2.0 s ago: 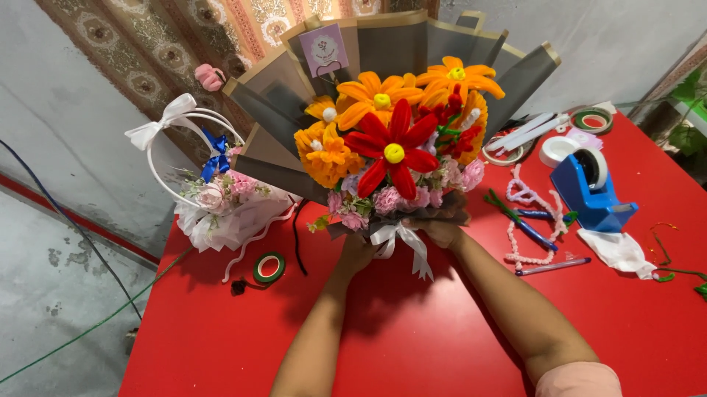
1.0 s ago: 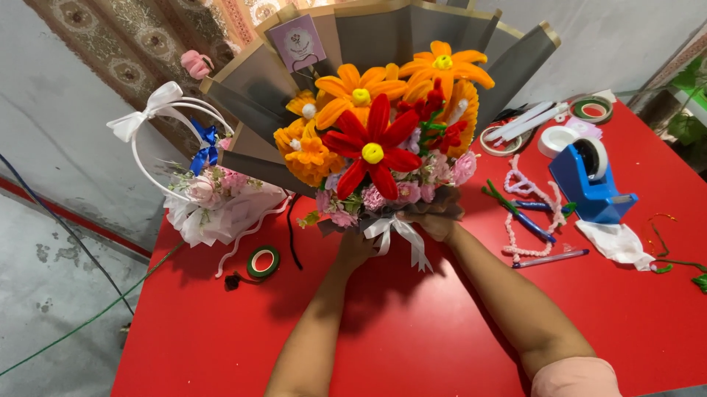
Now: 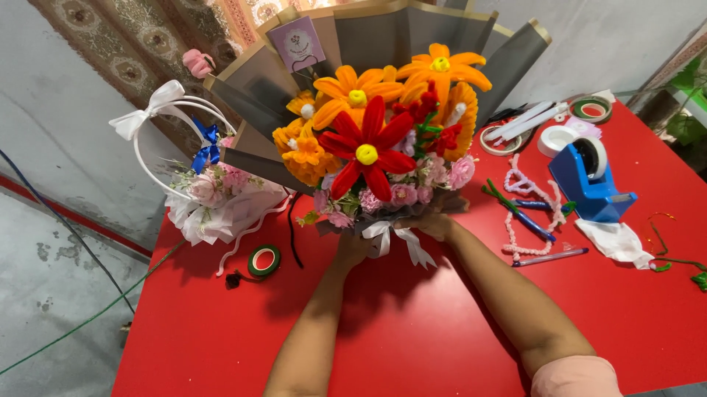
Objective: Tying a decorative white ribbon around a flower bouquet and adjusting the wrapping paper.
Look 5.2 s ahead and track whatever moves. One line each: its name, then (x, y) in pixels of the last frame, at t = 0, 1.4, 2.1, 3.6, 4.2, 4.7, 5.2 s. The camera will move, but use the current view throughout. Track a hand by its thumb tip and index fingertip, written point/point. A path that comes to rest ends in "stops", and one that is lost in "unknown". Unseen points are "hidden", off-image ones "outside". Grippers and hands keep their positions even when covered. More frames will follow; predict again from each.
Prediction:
flower bouquet in gray wrapping paper with white ribbon: (376, 133) (390, 124) (385, 127) (450, 122) (373, 205) (370, 214) (376, 195)
left hand: (369, 225)/(362, 237) (355, 213)/(343, 207) (329, 213)/(321, 203) (328, 201)/(348, 189) (318, 206)/(343, 193) (310, 217)/(322, 206) (302, 216)/(299, 209)
right hand: (389, 233)/(385, 214) (404, 211)/(396, 205) (397, 212)/(392, 201) (447, 210)/(442, 202) (456, 245)/(441, 222) (457, 252)/(466, 223) (439, 264)/(440, 252)

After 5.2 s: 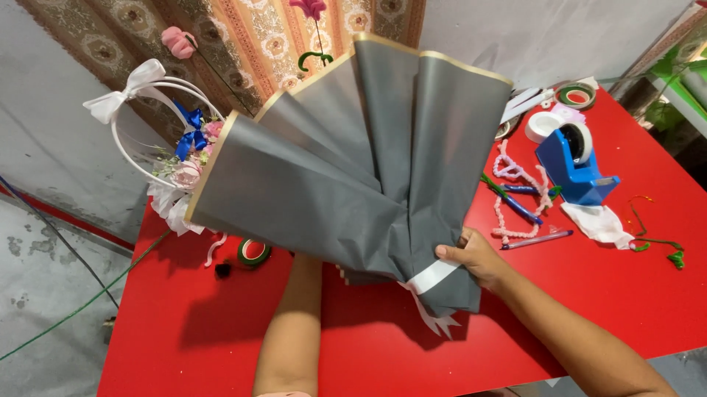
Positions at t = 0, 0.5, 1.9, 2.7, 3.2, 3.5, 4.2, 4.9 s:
left hand: (290, 204)/(287, 197) (285, 211)/(275, 212) (374, 191)/(382, 167) (367, 247)/(358, 242) (319, 209)/(328, 196) (391, 263)/(407, 239) (365, 249)/(350, 215) (388, 275)/(387, 247)
right hand: (431, 250)/(431, 238) (399, 242)/(405, 234) (402, 251)/(409, 243) (397, 249)/(403, 242) (399, 247)/(405, 240) (395, 244)/(401, 238) (405, 243)/(408, 242) (413, 232)/(413, 247)

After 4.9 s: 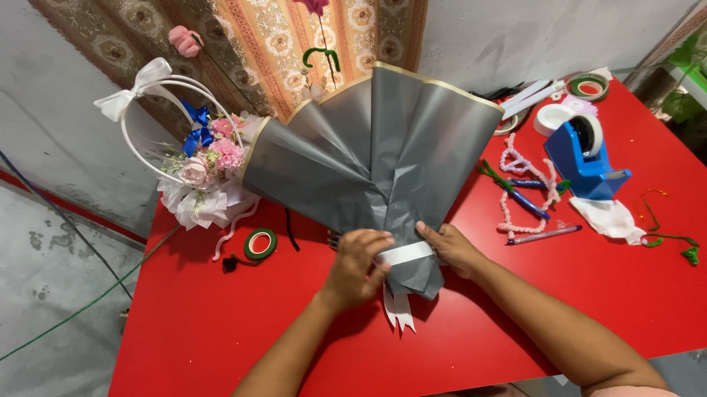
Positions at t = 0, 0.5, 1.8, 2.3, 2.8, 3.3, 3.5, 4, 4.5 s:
flower bouquet in gray wrapping paper with white ribbon: (376, 167) (365, 170) (359, 172) (356, 173) (357, 176) (360, 172) stops
left hand: (392, 268)/(391, 241) (396, 285)/(425, 271) (397, 288)/(428, 278) (398, 291)/(428, 279) (395, 288)/(428, 279) (389, 277)/(399, 265) (382, 242)/(389, 222) (345, 175)/(347, 152) (352, 210)/(359, 195)
right hand: (419, 227)/(420, 242) (420, 218)/(425, 214) (404, 199)/(395, 177) (429, 129)/(429, 109) (387, 185)/(375, 170) (405, 239)/(403, 213) (397, 272)/(392, 241) stops

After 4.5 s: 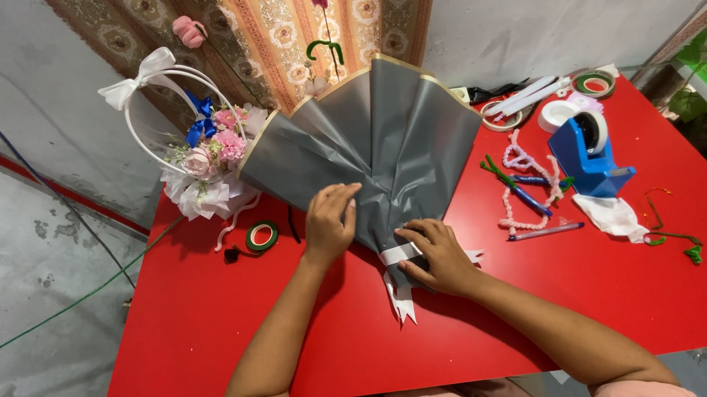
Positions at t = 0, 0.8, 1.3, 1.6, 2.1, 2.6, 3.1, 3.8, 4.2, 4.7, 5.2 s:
left hand: (354, 202)/(361, 187) (399, 264)/(393, 237) (397, 265)/(395, 238) (398, 264)/(386, 225) (370, 204)/(377, 183) (367, 222)/(368, 196) (357, 218)/(355, 199) (359, 224)/(365, 204) (407, 258)/(390, 212) (407, 257)/(385, 209) (406, 259)/(380, 219)
right hand: (400, 263)/(397, 232) (411, 228)/(403, 214) (414, 163)/(408, 142) (405, 239)/(402, 215) (403, 258)/(400, 232) (403, 257)/(400, 232) (404, 257)/(401, 234) (424, 234)/(416, 221) (442, 223)/(427, 217) (432, 201)/(413, 179) (411, 202)/(390, 182)

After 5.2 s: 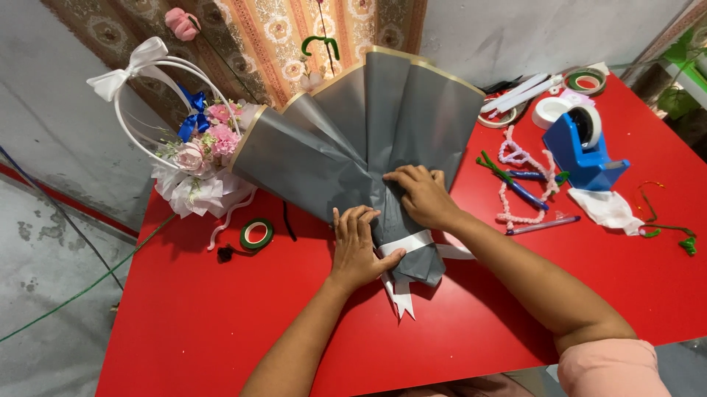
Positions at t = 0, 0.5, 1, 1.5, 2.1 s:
left hand: (404, 254)/(377, 214) (404, 253)/(370, 221) (404, 253)/(367, 204) (405, 253)/(364, 202) (363, 230)/(358, 214)
right hand: (408, 197)/(387, 177) (392, 184)/(382, 189) (411, 219)/(396, 212) (419, 198)/(404, 173) (388, 262)/(398, 207)

